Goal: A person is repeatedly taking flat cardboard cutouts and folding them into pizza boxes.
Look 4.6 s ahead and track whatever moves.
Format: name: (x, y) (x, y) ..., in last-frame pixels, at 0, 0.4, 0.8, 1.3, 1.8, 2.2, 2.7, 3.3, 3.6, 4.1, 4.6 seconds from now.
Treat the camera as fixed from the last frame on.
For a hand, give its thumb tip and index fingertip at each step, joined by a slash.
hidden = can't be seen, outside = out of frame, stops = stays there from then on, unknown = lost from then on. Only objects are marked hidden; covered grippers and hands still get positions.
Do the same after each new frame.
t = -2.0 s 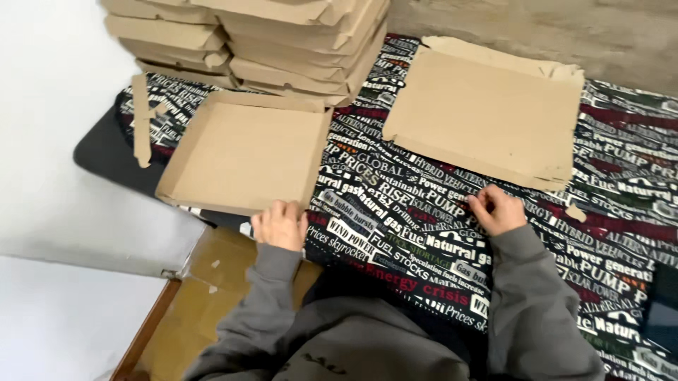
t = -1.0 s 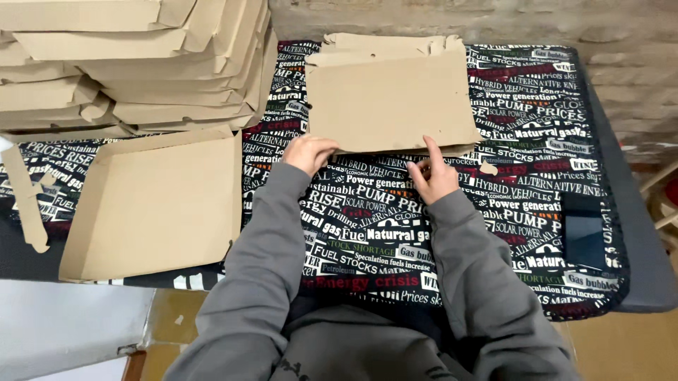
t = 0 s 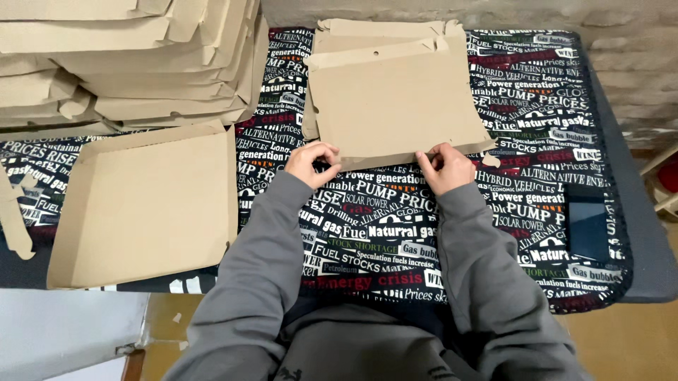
cardboard pizza box base cutout: (394, 106) (398, 105) (395, 101) (388, 115) (371, 105) (373, 103) (376, 102) (378, 101) (380, 103) (373, 119) (379, 203)
left hand: (338, 166)/(331, 164) (348, 171)/(345, 164) (342, 177)/(342, 162) (321, 148)/(321, 139) (332, 159)/(328, 154) (307, 150)/(314, 139) (310, 157)/(310, 150) (318, 160)/(320, 147) (320, 166)/(317, 156) (308, 179)/(311, 174) (292, 270)/(295, 268)
right hand: (418, 154)/(431, 156) (412, 160)/(424, 160) (421, 153)/(431, 156) (446, 140)/(451, 160) (423, 163)/(427, 141) (425, 163)/(430, 160) (436, 155)/(443, 154) (432, 159)/(442, 147) (434, 155)/(452, 134) (451, 148)/(459, 136) (461, 143)/(462, 135)

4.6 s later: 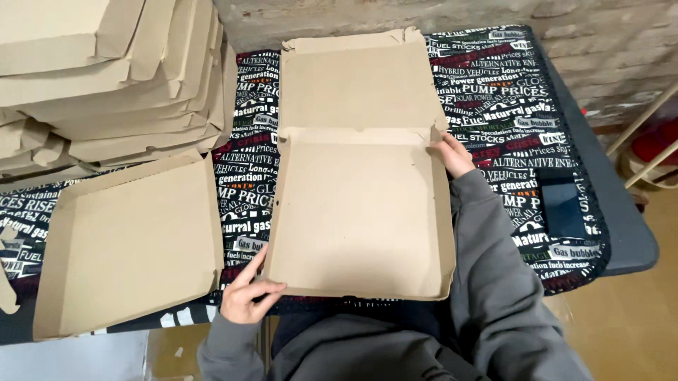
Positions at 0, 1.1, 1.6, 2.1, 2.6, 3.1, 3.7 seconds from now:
cardboard pizza box base cutout: (360, 212) (359, 216) (360, 217) (360, 216) (358, 214) (351, 203) (351, 184)
left hand: (281, 289)/(283, 288) (276, 154)/(278, 148) (283, 157)/(285, 149) (286, 159)/(285, 146) (285, 145)/(280, 143) (275, 134)/(280, 131) (264, 156)/(254, 135)
right hand: (432, 144)/(433, 136) (422, 131)/(419, 134) (423, 130)/(418, 132) (426, 136)/(416, 129) (426, 132)/(417, 127) (418, 143)/(421, 139) (416, 167)/(414, 156)

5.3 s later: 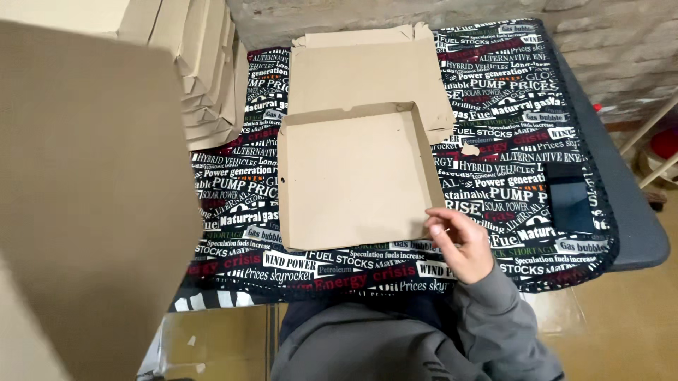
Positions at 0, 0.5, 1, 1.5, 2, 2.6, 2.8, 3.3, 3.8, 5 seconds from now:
folded cardboard pizza box lid: hidden (366, 134) (365, 159) (353, 174) (355, 184) (357, 194) (356, 194) (355, 190) (359, 192) (371, 171)
right hand: (434, 226)/(428, 212) (477, 225)/(482, 194) (457, 190)/(459, 176) (438, 202)/(445, 187) (448, 225)/(451, 204) (449, 245)/(447, 217) (445, 248)/(448, 219) (445, 237)/(455, 209) (428, 170)/(439, 166) (453, 131)/(461, 126)

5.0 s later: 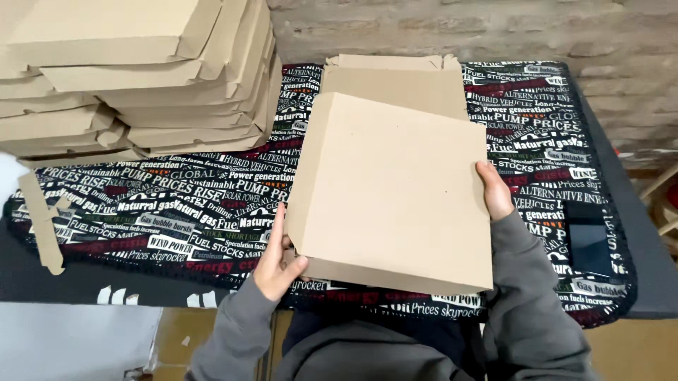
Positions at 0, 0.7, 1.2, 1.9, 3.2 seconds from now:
folded cardboard pizza box lid: (392, 190) (368, 220) (344, 229) (347, 217) outside
left hand: (308, 260)/(284, 204) (269, 261)/(263, 218) (237, 256)/(245, 218) (243, 261)/(238, 215) outside
right hand: (473, 161)/(481, 157) (497, 149)/(489, 131) (457, 150)/(448, 140) (451, 152)/(452, 128) (415, 194)/(412, 180)

